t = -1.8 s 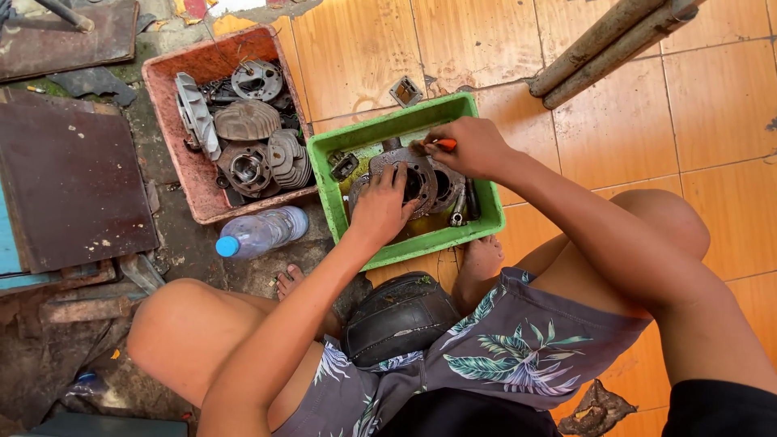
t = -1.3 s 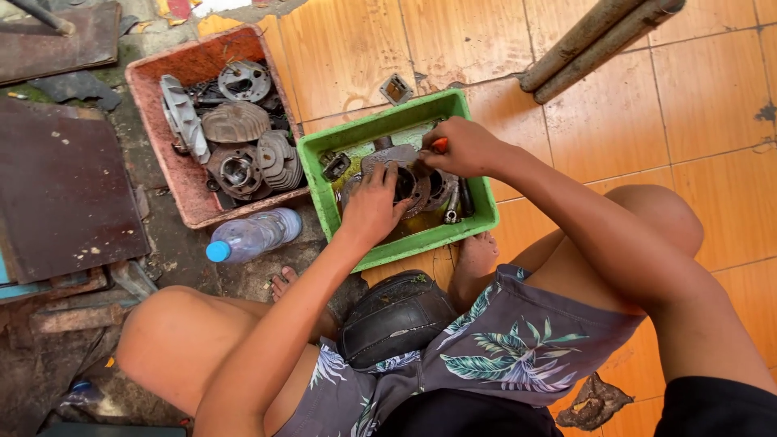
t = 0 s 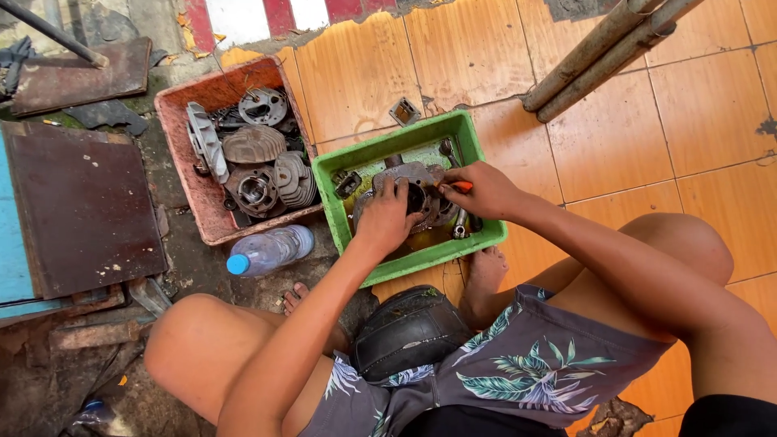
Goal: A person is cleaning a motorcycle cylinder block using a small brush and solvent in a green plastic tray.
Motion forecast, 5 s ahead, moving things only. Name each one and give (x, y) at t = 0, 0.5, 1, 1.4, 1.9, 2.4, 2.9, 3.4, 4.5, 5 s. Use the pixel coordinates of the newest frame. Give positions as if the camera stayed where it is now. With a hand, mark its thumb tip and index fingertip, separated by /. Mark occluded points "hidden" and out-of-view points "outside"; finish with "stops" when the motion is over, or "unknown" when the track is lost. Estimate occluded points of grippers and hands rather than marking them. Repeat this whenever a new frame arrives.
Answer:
small brush with orange handle: (452, 186) (462, 182) (445, 220) (444, 248) (450, 224) (456, 197) (453, 220) (453, 204) (456, 213) (440, 242)
left hand: (415, 211)/(402, 178) (415, 213)/(401, 176) (410, 191)/(406, 176) (402, 184)/(403, 179) (391, 189)/(402, 178) (393, 195)/(388, 186) (394, 195)/(379, 198) stops
right hand: (447, 191)/(444, 187) (458, 185)/(452, 180) (451, 232)/(446, 228) (452, 262)/(438, 250) (454, 236)/(442, 225) (463, 213)/(458, 203) (450, 231)/(443, 227) (459, 220)/(456, 210) (451, 227)/(446, 221) (436, 250)/(437, 249)

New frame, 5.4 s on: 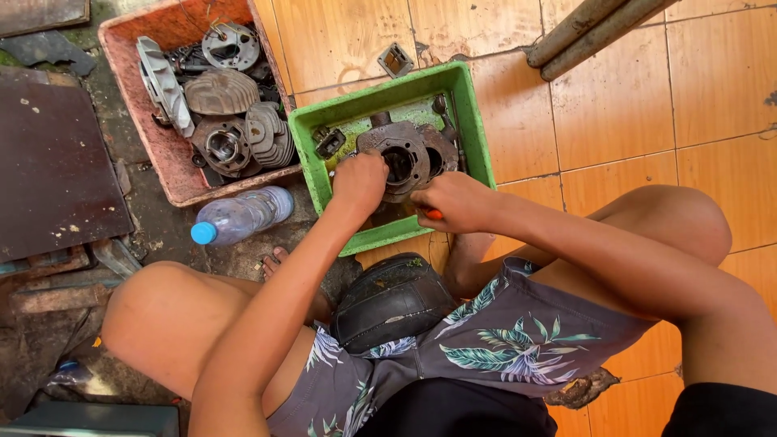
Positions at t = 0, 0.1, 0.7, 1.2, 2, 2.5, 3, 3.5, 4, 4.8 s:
small brush with orange handle: (424, 210) (414, 214) (427, 208) (435, 195) (449, 148) (449, 142) (437, 114) (421, 110) (401, 107) (389, 120)
left hand: (382, 164)/(365, 163) (385, 164)/(369, 165) (380, 161)/(372, 176) (378, 165)/(367, 172) (380, 163)/(368, 169) (380, 165)/(367, 168) (381, 174)/(366, 171) (388, 175)/(374, 191) (390, 177)/(382, 194) (390, 179)/(381, 194)
right hand: (420, 219)/(427, 211) (411, 222)/(414, 213) (433, 207)/(429, 200) (432, 203)/(426, 199) (450, 162)/(450, 153) (440, 157)/(436, 153) (427, 118)/(432, 119) (414, 115)/(422, 113) (398, 117)/(396, 114) (386, 133)/(382, 129)

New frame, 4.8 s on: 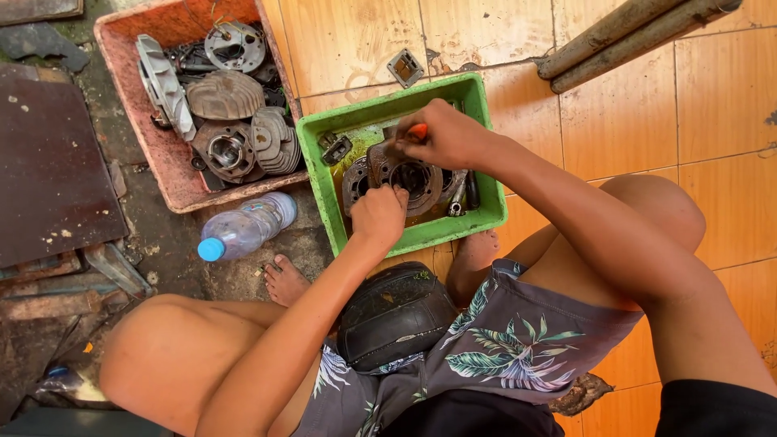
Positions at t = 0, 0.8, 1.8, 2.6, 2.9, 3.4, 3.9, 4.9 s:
small brush with orange handle: (407, 137) (414, 131) (408, 131) (398, 138) (389, 144) (375, 158) (362, 145) (348, 166)
grey metal cylinder block: (406, 176) (408, 175) (406, 177) (407, 180) (407, 177) (407, 180) (407, 177) (416, 164)
left hand: (400, 192)/(390, 207) (401, 193)/(390, 205) (400, 193)/(390, 206) (399, 195)/(389, 209) (396, 191)/(396, 215) (413, 193)/(427, 218) (413, 188)/(425, 211) (423, 194)/(432, 200)
right hand: (403, 150)/(398, 146) (422, 144)/(414, 134) (401, 144)/(394, 135) (398, 150)/(390, 145) (384, 158)/(379, 153) (373, 171)/(370, 168) (367, 153)/(358, 149) (357, 169)/(354, 152)

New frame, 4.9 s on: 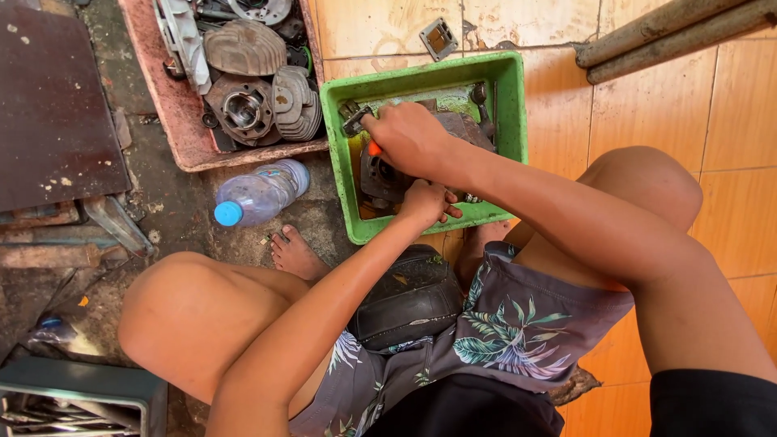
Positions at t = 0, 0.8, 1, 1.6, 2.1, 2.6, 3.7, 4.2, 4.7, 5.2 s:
small brush with orange handle: (373, 143) (379, 162) (381, 159) (389, 143) (375, 154) (382, 163) (401, 127) (397, 126) (406, 111) (434, 74)
left hand: (441, 183)/(448, 189) (438, 180)/(450, 198) (437, 179)/(444, 193) (441, 177)/(413, 203) (433, 178)/(427, 202) (435, 185)/(433, 200) (434, 179)/(440, 188) (436, 180)/(434, 187) (433, 177)/(440, 185) (434, 178)/(435, 189)
right hand: (381, 148)/(381, 129) (381, 182)/(382, 167) (382, 174)/(384, 165) (389, 157)/(391, 150) (379, 157)/(381, 145) (389, 173)/(389, 163) (397, 129)/(399, 118) (388, 142)/(399, 141) (390, 128)/(405, 129) (436, 79)/(436, 74)

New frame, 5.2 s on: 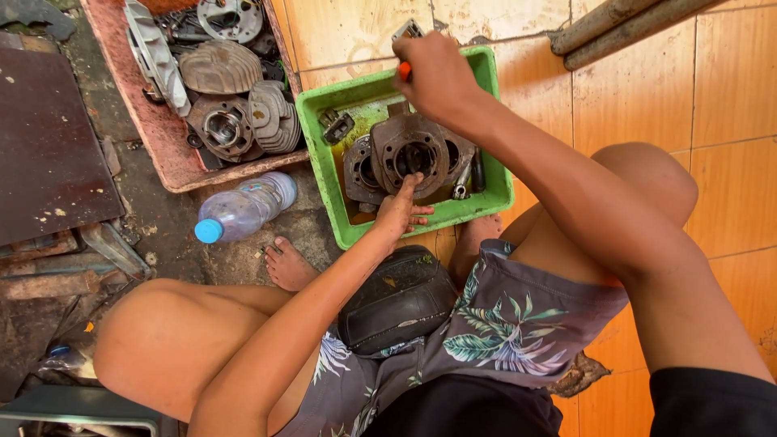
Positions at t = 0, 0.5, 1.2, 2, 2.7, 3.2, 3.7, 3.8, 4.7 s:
small brush with orange handle: (404, 72) (430, 67) (447, 93) (471, 150) (450, 213) (475, 167) (443, 224) (469, 172) (446, 220)
left hand: (417, 176)/(422, 186) (413, 172)/(421, 177) (415, 175)/(395, 200) (401, 172)/(375, 119) (412, 176)/(385, 103) (410, 177)/(387, 114) stops
right hand: (407, 76)/(406, 72) (421, 68)/(432, 74) (434, 100)/(444, 102) (460, 161)/(454, 156) (444, 228)/(436, 213) (464, 182)/(471, 166) (437, 236)/(428, 221) (452, 191)/(449, 175) (438, 233)/(431, 229)

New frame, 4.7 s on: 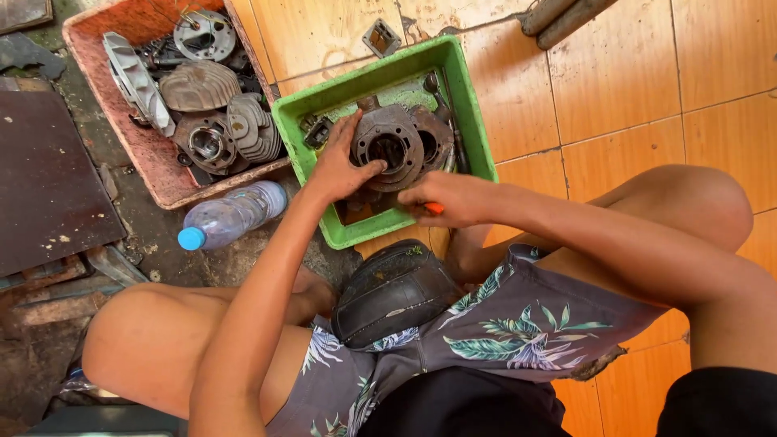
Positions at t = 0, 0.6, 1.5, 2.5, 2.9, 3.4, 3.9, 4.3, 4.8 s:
small brush with orange handle: (425, 206) (391, 225) (384, 192) (422, 225) (435, 214) (444, 175) (432, 191) (435, 187) (438, 134)
left hand: (386, 167)/(359, 109) (376, 142)/(362, 113) (362, 147)/(364, 115) (362, 147)/(360, 112) (362, 143)/(361, 109) (362, 143)/(361, 108) (362, 141)/(361, 108) (362, 142)/(361, 108) (357, 150)/(358, 113)
right hand: (419, 220)/(411, 217) (393, 222)/(387, 215) (372, 206)/(395, 195) (418, 225)/(418, 209) (429, 213)/(422, 206) (440, 186)/(434, 182) (430, 203)/(425, 199) (428, 195)/(422, 193) (430, 143)/(425, 148)

